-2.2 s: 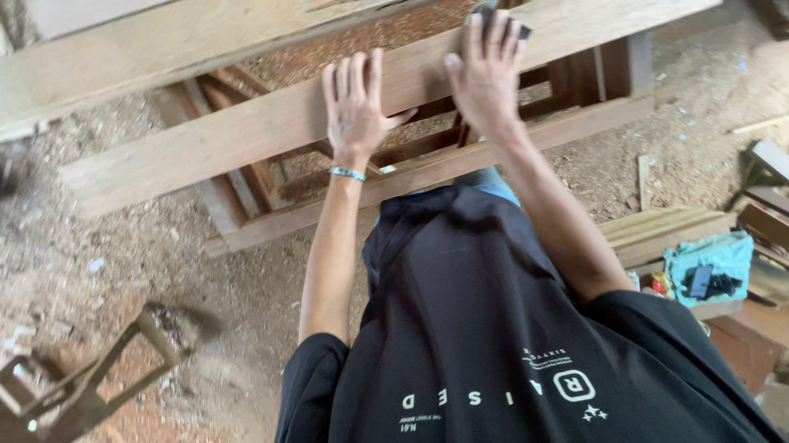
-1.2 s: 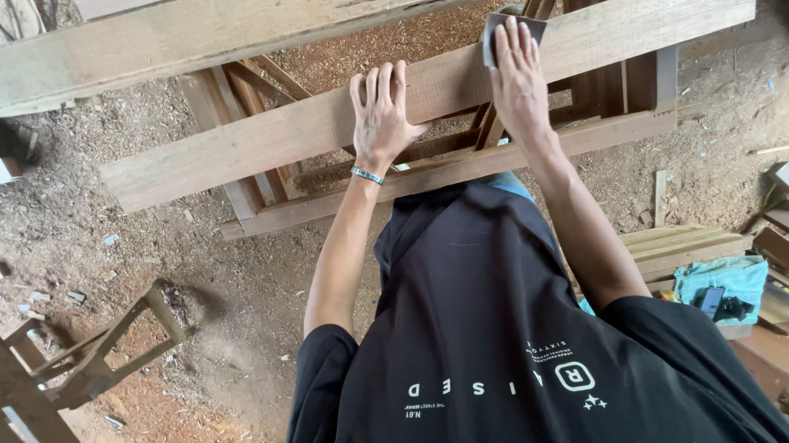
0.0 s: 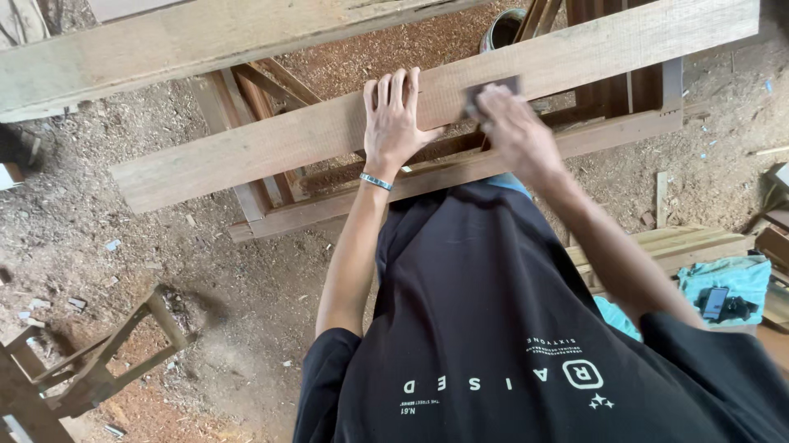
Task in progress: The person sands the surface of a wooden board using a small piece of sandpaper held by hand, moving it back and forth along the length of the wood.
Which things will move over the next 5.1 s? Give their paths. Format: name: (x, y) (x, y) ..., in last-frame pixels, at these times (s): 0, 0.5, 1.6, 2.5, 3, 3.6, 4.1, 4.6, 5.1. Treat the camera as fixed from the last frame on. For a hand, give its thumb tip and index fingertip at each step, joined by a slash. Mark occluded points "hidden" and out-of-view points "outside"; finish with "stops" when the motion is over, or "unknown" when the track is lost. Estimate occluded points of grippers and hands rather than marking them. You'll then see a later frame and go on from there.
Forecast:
small dark piece of sandpaper: (492, 97) (530, 84) (488, 63) (504, 60) (465, 94) (514, 72) (515, 52) (528, 46) (512, 70)
left hand: (441, 133)/(412, 67) (445, 136)/(410, 72) (439, 132)/(403, 69) (435, 136)/(404, 71) (434, 132)/(403, 68) (439, 134)/(406, 67) (436, 129)/(408, 63) (437, 133)/(404, 67) (482, 126)/(470, 65)
right hand: (499, 128)/(493, 112) (515, 103)/(512, 77) (477, 87)/(487, 53) (486, 78)/(499, 47) (457, 123)/(452, 95) (502, 95)/(505, 64) (499, 76)/(501, 48) (508, 67)/(517, 39) (503, 105)/(501, 64)

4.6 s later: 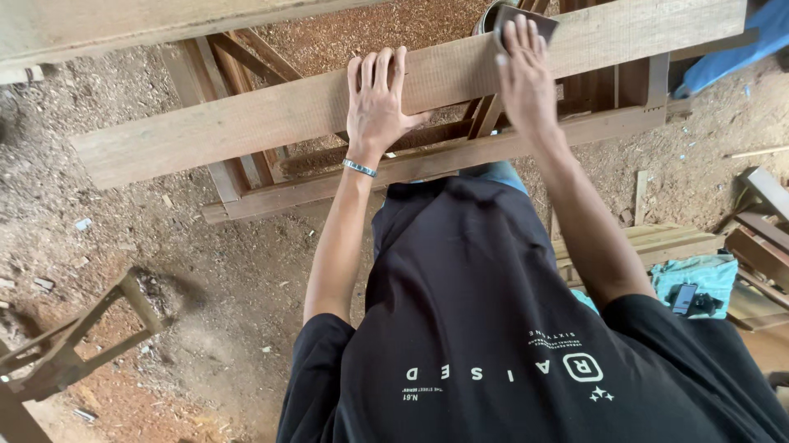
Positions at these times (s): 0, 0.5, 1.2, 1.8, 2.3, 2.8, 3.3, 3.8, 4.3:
small dark piece of sandpaper: (524, 31) (508, 55) (457, 47) (496, 48) (440, 26) (436, 34) (338, 67) (290, 84) (305, 89)
left hand: (429, 118)/(398, 46) (475, 112)/(466, 47) (489, 49)/(476, 35) (536, 74)/(511, 29) (473, 21)/(437, 27) (473, 28)/outside (349, 62)/(338, 45) (309, 75)/(286, 58) (329, 83)/(317, 65)
right hand: (503, 52)/(513, 23) (497, 90)/(497, 48) outside outside outside outside outside outside outside

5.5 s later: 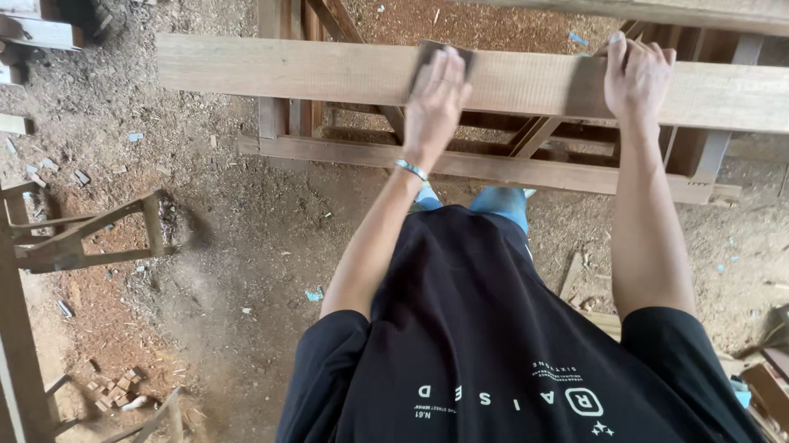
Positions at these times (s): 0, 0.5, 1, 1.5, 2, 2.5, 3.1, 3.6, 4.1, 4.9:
small dark piece of sandpaper: (443, 69) (397, 60) (305, 56) (245, 59) (238, 66) (380, 91) (449, 71) (448, 75) (444, 56) (430, 83)
left hand: (466, 81)/(459, 51) (423, 76)/(414, 47) (335, 59)/(316, 36) (272, 62)/(253, 40) (261, 70)/(246, 46) (399, 115)/(397, 89) (458, 99)/(461, 74) (470, 87)/(462, 59) (470, 62)/(459, 39) (446, 100)/(442, 72)
right hand: (621, 39)/(610, 69) (629, 42)/(615, 68) (627, 52)/(621, 77) (631, 55)/(624, 71) (621, 47)/(618, 72) (619, 48)/(614, 68) (616, 44)/(609, 64) (612, 46)/(609, 71) (605, 46)/(605, 71) (605, 41)/(606, 65)

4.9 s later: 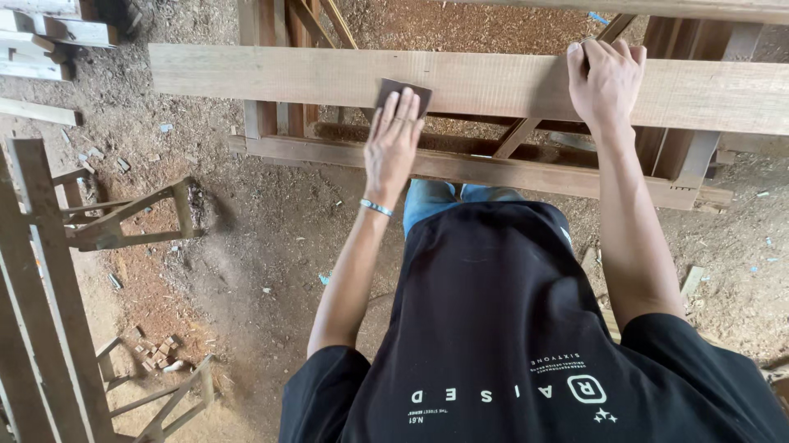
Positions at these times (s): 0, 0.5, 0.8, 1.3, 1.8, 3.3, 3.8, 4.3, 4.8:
small dark piece of sandpaper: (402, 103) (371, 89) (405, 94) (399, 102) (373, 97) (337, 89) (251, 70) (213, 98) (219, 112)
left hand: (419, 119)/(413, 92) (398, 97)/(386, 73) (427, 107)/(422, 79) (419, 126)/(418, 100) (394, 116)/(387, 90) (364, 119)/(357, 89) (277, 73)/(262, 52) (232, 95)/(220, 74) (243, 117)/(232, 99)
right hand: (584, 51)/(588, 76) (583, 49)/(586, 73) (579, 47)/(582, 69) (579, 49)/(580, 69) (571, 49)/(570, 64) (370, 80)/(373, 61) (341, 83)/(349, 54) (349, 84)/(358, 48) (374, 75)/(382, 61)

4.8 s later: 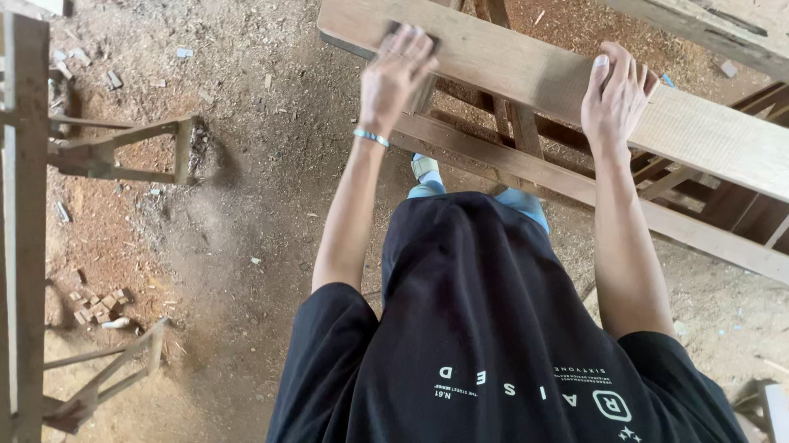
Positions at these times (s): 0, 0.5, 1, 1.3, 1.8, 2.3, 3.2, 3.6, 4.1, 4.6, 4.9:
small dark piece of sandpaper: (411, 44) (429, 48) (485, 70) (403, 14) (355, 10) (340, 15) (347, 25) (389, 34) (388, 22) (380, 20) (350, 21)
left hand: (438, 58)/(431, 34) (448, 67)/(455, 57) (504, 98)/(510, 74) (433, 21)/(424, 34) (386, 5)/outside (374, 15)/outside (383, 38)/(376, 15) (421, 44)/(416, 18) (419, 27)/(411, 2) (414, 27)/(404, 1) (380, 24)/(373, 1)
right hand: (607, 58)/(609, 46) (623, 59)/(617, 67) (626, 66)/(618, 72) (622, 63)/(616, 74) (620, 70)/(616, 82) (622, 69)/(616, 83) (622, 65)/(617, 79) (623, 67)/(618, 77) (623, 63)/(618, 78) (623, 64)/(619, 81) (623, 67)/(618, 74)

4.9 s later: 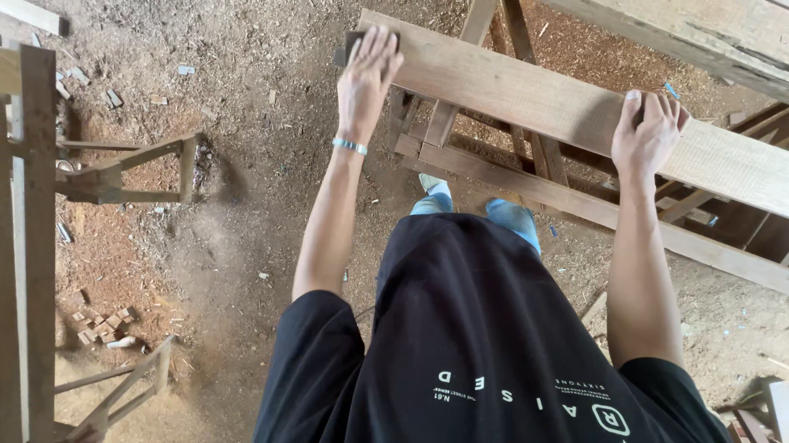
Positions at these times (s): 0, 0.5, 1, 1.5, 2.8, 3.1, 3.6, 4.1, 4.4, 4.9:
small dark piece of sandpaper: (371, 52) (373, 60) (383, 57) (382, 55) (355, 40) (394, 57) (390, 43) (345, 23) (350, 65) (415, 60)
left hand: (401, 55)/(394, 33) (400, 70)/(396, 48) (409, 67)/(404, 43) (411, 63)/(404, 37) (388, 30)/(377, 14) (429, 66)/(423, 41) (421, 53)/(415, 24) (353, 10)/(354, 25) (377, 69)/(370, 44) (445, 72)/(440, 45)

